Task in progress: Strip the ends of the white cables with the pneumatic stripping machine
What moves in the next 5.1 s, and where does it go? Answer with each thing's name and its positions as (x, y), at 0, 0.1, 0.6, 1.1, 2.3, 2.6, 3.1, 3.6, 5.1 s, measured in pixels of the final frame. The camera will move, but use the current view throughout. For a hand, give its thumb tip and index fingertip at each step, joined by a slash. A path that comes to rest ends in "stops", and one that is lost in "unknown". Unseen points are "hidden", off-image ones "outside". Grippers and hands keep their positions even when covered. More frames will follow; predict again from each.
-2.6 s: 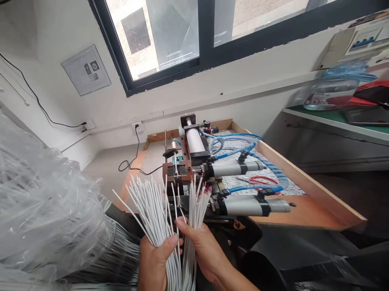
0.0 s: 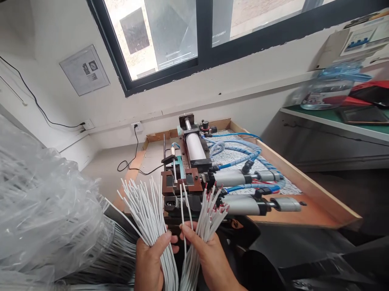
bundle of stripped white cables: (205, 226) (206, 224) (195, 218) (202, 220) (193, 223) (203, 230) (203, 227) (205, 238) hidden
left hand: (170, 232)/(168, 228) (168, 231)/(167, 227) (176, 235)/(175, 230) (172, 233)/(168, 224) (176, 238)/(176, 232) (172, 236)/(172, 235) (172, 233)/(169, 232) (169, 235)/(168, 236) (170, 237)/(164, 227)
right hand: (185, 225)/(184, 231) (186, 220)/(186, 229) (177, 221)/(176, 226) (184, 217)/(184, 226) (178, 228)/(175, 230) (184, 229)/(182, 237) (184, 227)/(183, 237) (186, 240)/(186, 245) (218, 270)/(215, 270)

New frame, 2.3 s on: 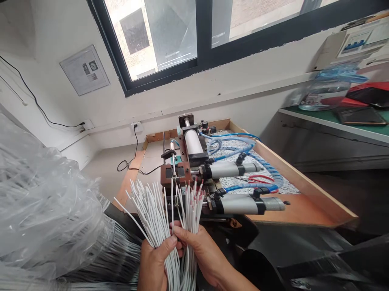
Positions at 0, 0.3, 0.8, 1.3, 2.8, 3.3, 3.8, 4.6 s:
bundle of unstripped white cables: (156, 230) (153, 228) (153, 227) (151, 229) (149, 229) (144, 217) (141, 214) (149, 221)
bundle of stripped white cables: (192, 221) (202, 228) (202, 225) (204, 235) hidden hidden hidden hidden
single white cable: hidden hidden hidden hidden (188, 266) (181, 229) (185, 215) (179, 250)
left hand: (176, 236)/(175, 230) (172, 234)/(171, 233) (171, 232)/(169, 231) (168, 233)/(168, 234) (170, 235)/(164, 225) (165, 221)/(160, 217) (163, 214)/(157, 213) (170, 228)/(167, 223)
right hand: (177, 226)/(174, 229) (183, 227)/(182, 235) (183, 225)/(182, 235) (185, 238)/(185, 243) (217, 267)/(214, 268) (182, 232)/(178, 243) (182, 205)/(176, 211) (180, 246)/(184, 269)

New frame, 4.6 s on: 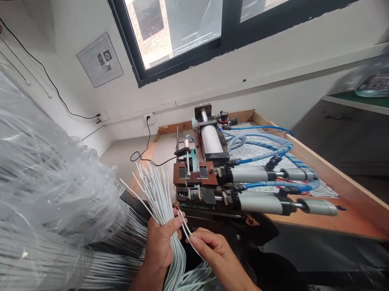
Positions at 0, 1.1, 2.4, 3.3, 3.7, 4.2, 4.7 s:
bundle of unstripped white cables: (162, 209) (158, 208) (182, 235) (167, 225) (174, 228) (174, 234) (165, 228)
single white cable: (191, 238) (212, 213) (220, 241) (189, 249) (192, 252) (189, 265) (193, 262)
left hand: (182, 217)/(179, 212) (178, 211)/(173, 209) (204, 265)/(200, 274) (187, 238)/(185, 233) (193, 249)/(192, 243) (192, 257)/(192, 250) (182, 233)/(183, 235)
right hand: (192, 235)/(195, 255) (194, 199)/(191, 205) (204, 246)/(215, 263) (195, 269)/(192, 265) (195, 234)/(201, 255) (225, 219)/(232, 240) (197, 269)/(192, 281)

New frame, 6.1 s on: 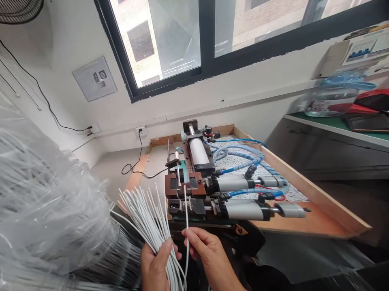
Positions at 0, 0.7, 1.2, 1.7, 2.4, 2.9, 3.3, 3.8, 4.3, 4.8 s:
bundle of unstripped white cables: (155, 234) (158, 232) (158, 229) (159, 229) (160, 231) (159, 231) (157, 230) (155, 228) (153, 222) (154, 222)
bundle of stripped white cables: (187, 230) (191, 229) (204, 225) (201, 226) (199, 225) (205, 225) (207, 226) (199, 227) (214, 234) (204, 230)
left hand: (170, 238)/(170, 243) (178, 239)/(175, 239) (176, 235)/(171, 234) (178, 236)/(176, 234) (180, 238)/(177, 234) (180, 236)/(175, 236) (177, 234)/(175, 235) (175, 233)/(171, 232) (170, 227)/(169, 228) (173, 229)/(172, 227)
right hand: (187, 230)/(183, 240) (180, 226)/(178, 239) (188, 224)/(185, 231) (182, 223)/(180, 235) (180, 221)/(181, 232) (186, 220)/(186, 232) (185, 225)/(184, 237) (180, 232)/(178, 238) (189, 234)/(188, 243) (184, 237)/(181, 237)

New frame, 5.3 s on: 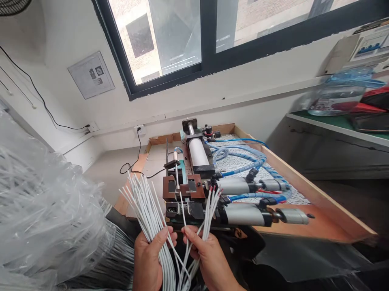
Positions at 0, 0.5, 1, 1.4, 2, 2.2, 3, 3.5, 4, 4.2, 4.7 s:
bundle of unstripped white cables: (151, 221) (151, 223) (156, 229) (157, 229) (155, 231) (158, 233) (159, 240) (159, 243) (161, 246) (155, 244) (157, 246)
bundle of stripped white cables: (206, 227) (197, 223) (204, 228) (197, 224) (203, 227) (195, 228) (196, 228) (204, 236) (196, 232) (204, 244) (196, 234)
left hand: (167, 227)/(166, 226) (171, 232)/(166, 227) (176, 240)/(173, 236) (179, 243)/(174, 237) (174, 238)/(170, 235) (179, 245)/(176, 240) (176, 249)/(176, 250) (177, 254)/(175, 252) (178, 259)/(175, 259) (173, 254)/(172, 254) (178, 257)/(174, 255)
right hand: (186, 226)/(183, 235) (181, 222)/(177, 231) (184, 227)/(180, 234) (180, 224)/(177, 233) (183, 223)/(182, 230) (177, 227)/(177, 236) (179, 227)/(179, 238) (186, 232)/(185, 243) (177, 229)/(176, 240) (182, 240)/(181, 253) (179, 233)/(178, 242)

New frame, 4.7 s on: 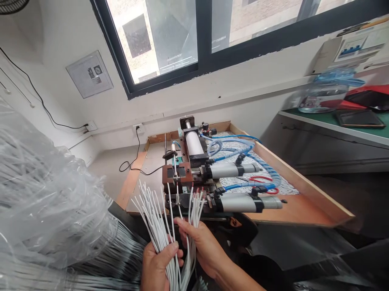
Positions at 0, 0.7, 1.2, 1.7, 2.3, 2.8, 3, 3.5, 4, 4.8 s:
bundle of unstripped white cables: (158, 233) (157, 226) (158, 225) (152, 220) (153, 209) (154, 203) (155, 206) (160, 219) (159, 221) (161, 224)
bundle of stripped white cables: (194, 220) (200, 218) (201, 218) (198, 215) (203, 217) (202, 207) (199, 207) (203, 217) (198, 214) (200, 216)
left hand: (178, 242)/(174, 241) (176, 234)/(171, 235) (176, 231)/(175, 234) (167, 224)/(166, 224) (168, 210)/(168, 211) (168, 206)/(166, 207) (170, 209)/(167, 208) (177, 226)/(177, 225) (176, 225)/(174, 226) (176, 232)/(173, 227)
right hand: (178, 219)/(177, 228) (182, 216)/(179, 224) (182, 219)/(182, 225) (182, 217)/(179, 224) (184, 215)/(183, 221) (183, 204)/(183, 212) (180, 205)/(181, 214) (182, 215)/(181, 220) (181, 211)/(182, 220) (184, 215)/(181, 221)

